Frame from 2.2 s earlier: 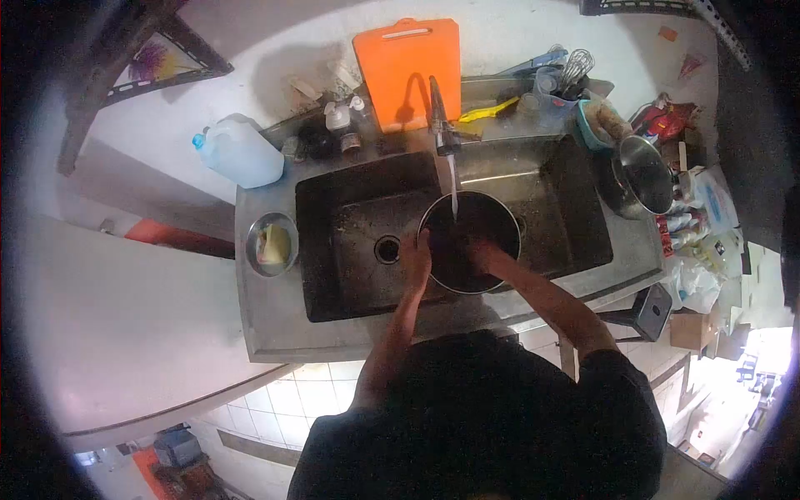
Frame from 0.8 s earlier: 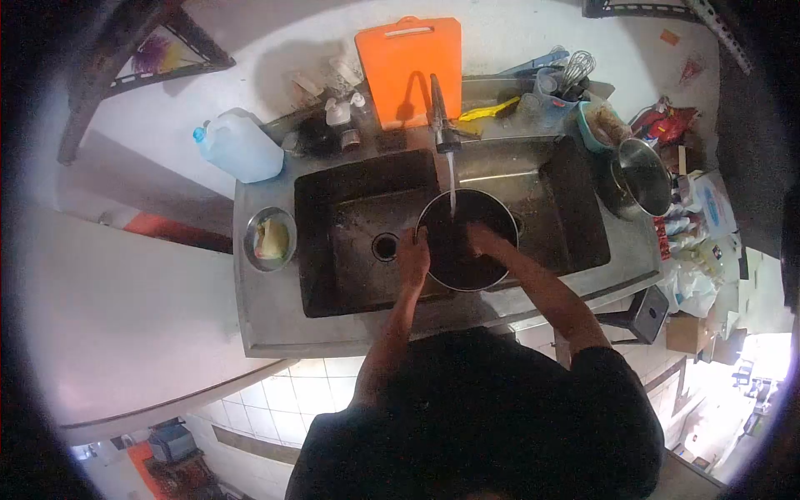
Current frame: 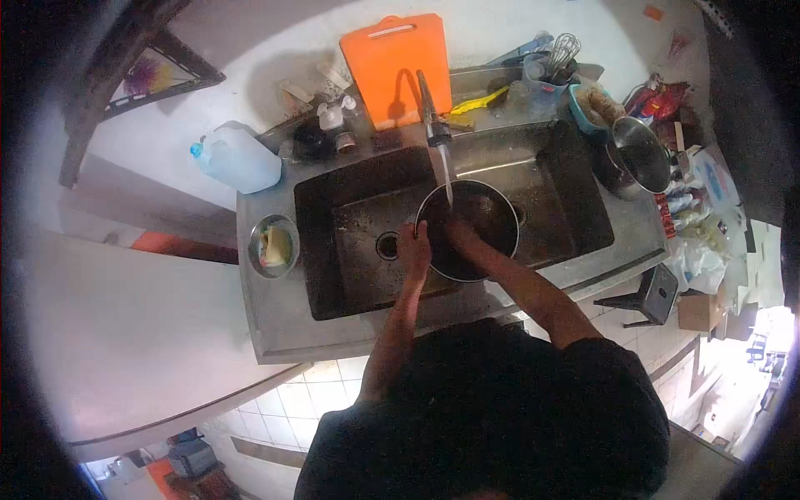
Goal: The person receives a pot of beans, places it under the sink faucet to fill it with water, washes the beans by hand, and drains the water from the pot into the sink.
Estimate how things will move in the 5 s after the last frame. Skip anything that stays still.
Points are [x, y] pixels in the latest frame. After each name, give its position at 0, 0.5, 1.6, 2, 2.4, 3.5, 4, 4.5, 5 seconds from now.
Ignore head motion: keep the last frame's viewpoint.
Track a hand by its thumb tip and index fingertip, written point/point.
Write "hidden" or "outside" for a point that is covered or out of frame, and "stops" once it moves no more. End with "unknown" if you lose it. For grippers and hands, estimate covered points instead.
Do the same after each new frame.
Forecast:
right hand: [441, 233]/[437, 226] [476, 242]/[474, 232] [447, 243]/[442, 241] [453, 228]/[455, 223] [455, 259]/[460, 250] [458, 234]/[470, 230] [450, 264]/[459, 252] [448, 252]/[442, 241] [463, 228]/[461, 221]

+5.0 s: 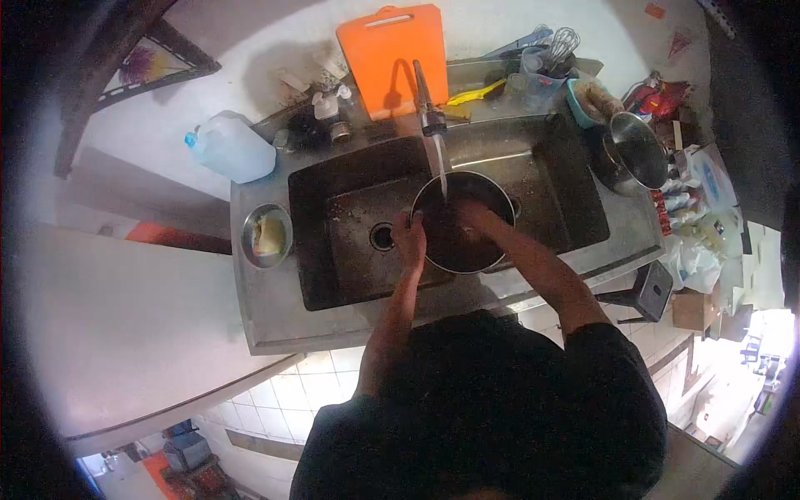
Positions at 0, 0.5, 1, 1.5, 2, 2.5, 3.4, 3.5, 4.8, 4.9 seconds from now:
right hand: [458, 219]/[455, 213] [456, 245]/[456, 248] [443, 234]/[435, 225] [459, 230]/[460, 229] [453, 243]/[450, 241] [458, 237]/[453, 232] [479, 177]/[480, 169] [477, 147]/[476, 134] [479, 155]/[484, 160] [463, 200]/[466, 193]

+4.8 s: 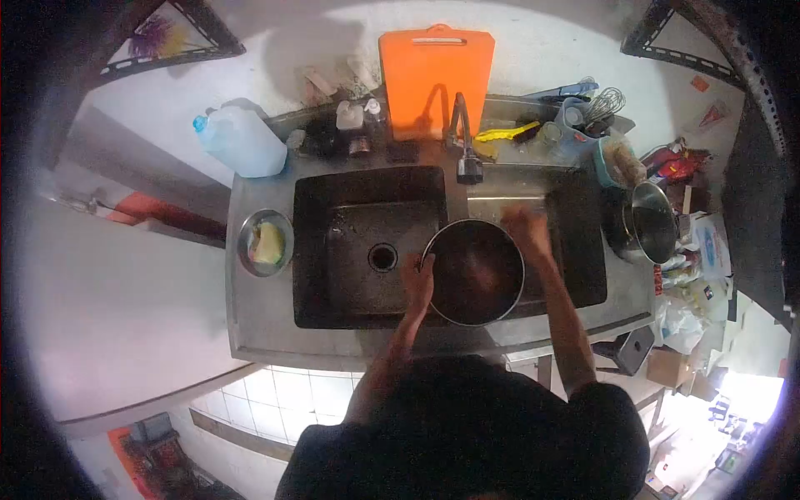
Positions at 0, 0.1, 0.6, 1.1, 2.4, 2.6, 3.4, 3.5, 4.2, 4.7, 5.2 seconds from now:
right hand: [505, 211]/[507, 214] [480, 254]/[483, 245] [465, 242]/[458, 244] [453, 285]/[456, 285] [470, 285]/[476, 290] [466, 297]/[471, 303] [463, 270]/[457, 263] [461, 275]/[455, 271] [453, 278]/[447, 272] [462, 270]/[455, 253] [469, 271]/[478, 264]

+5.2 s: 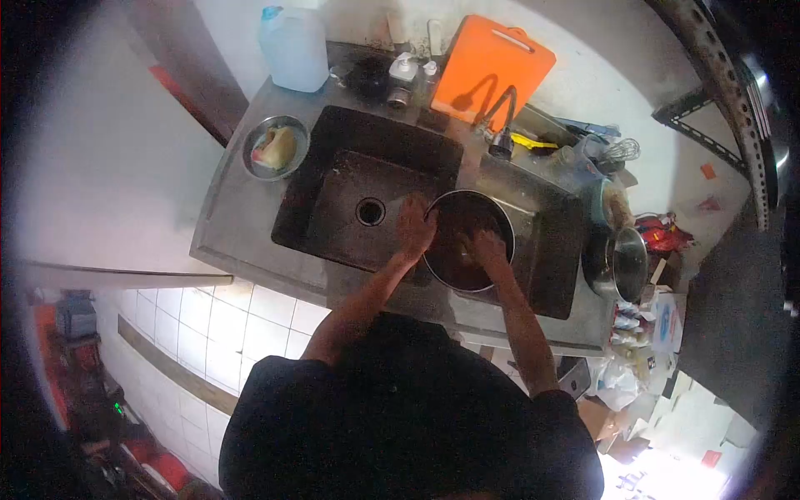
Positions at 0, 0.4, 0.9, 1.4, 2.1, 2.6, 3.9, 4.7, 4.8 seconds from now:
metal pot of beans: [469, 241] [471, 241] [478, 246] [486, 247] [478, 243] [478, 242] [471, 238] stops
left hand: [434, 214]/[427, 202] [448, 219]/[453, 200] [439, 224]/[447, 201] [465, 237]/[461, 204] [457, 236]/[451, 204] [458, 236]/[449, 203] [449, 238]/[443, 203] [449, 234]/[439, 202] unknown
right hand: [465, 239]/[474, 238] [510, 237]/[520, 227] [515, 255]/[519, 241] [527, 255]/[533, 239] [519, 248]/[524, 233] [518, 245]/[522, 233] [510, 237]/[514, 217] stops

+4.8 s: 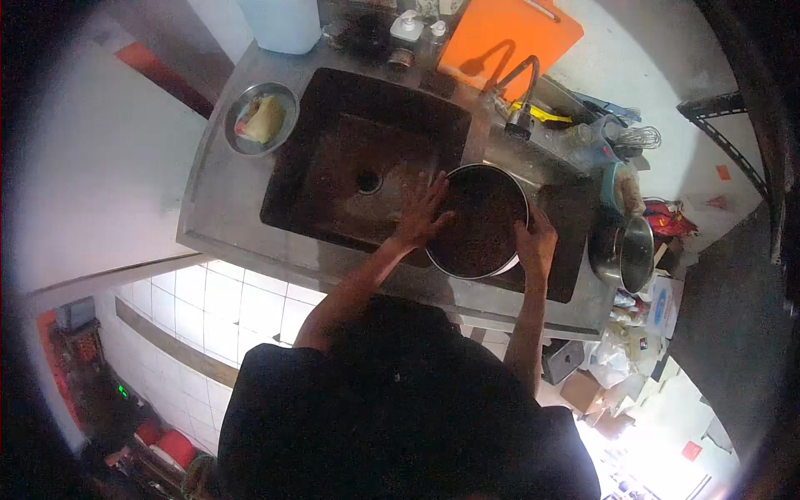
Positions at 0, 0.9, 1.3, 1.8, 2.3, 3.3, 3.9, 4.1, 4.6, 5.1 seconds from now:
right hand: [520, 224]/[526, 198] [515, 222]/[523, 195] [515, 221]/[523, 195] [509, 215]/[517, 194] [507, 216]/[514, 195] [515, 224]/[523, 202] [508, 220]/[515, 197] [507, 217]/[515, 193] [507, 213]/[514, 193] [502, 210]/[508, 188]

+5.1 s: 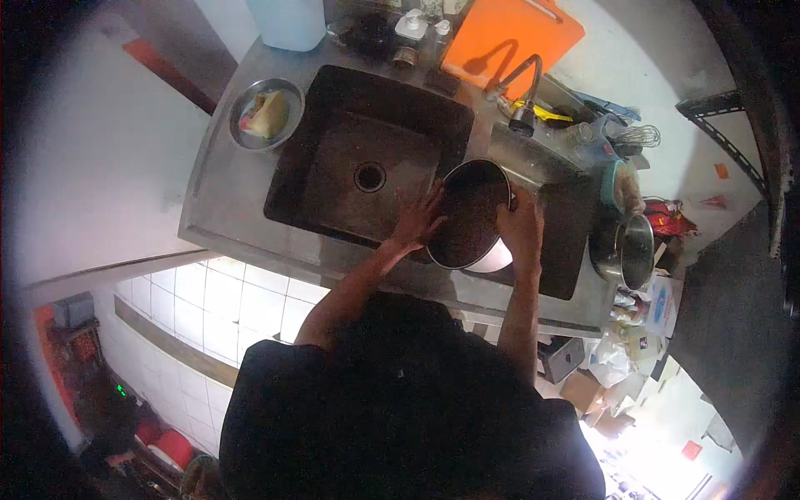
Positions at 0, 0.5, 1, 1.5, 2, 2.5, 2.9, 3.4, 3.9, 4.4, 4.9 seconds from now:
right hand: [506, 204]/[511, 183] [512, 208]/[517, 187] [523, 220]/[528, 199] [506, 207]/[511, 186] [500, 201]/[504, 181] [496, 201]/[502, 182] [509, 209]/[515, 186] [499, 204]/[506, 182] [498, 200]/[504, 179] [495, 199]/[502, 180] [492, 199]/[498, 178]

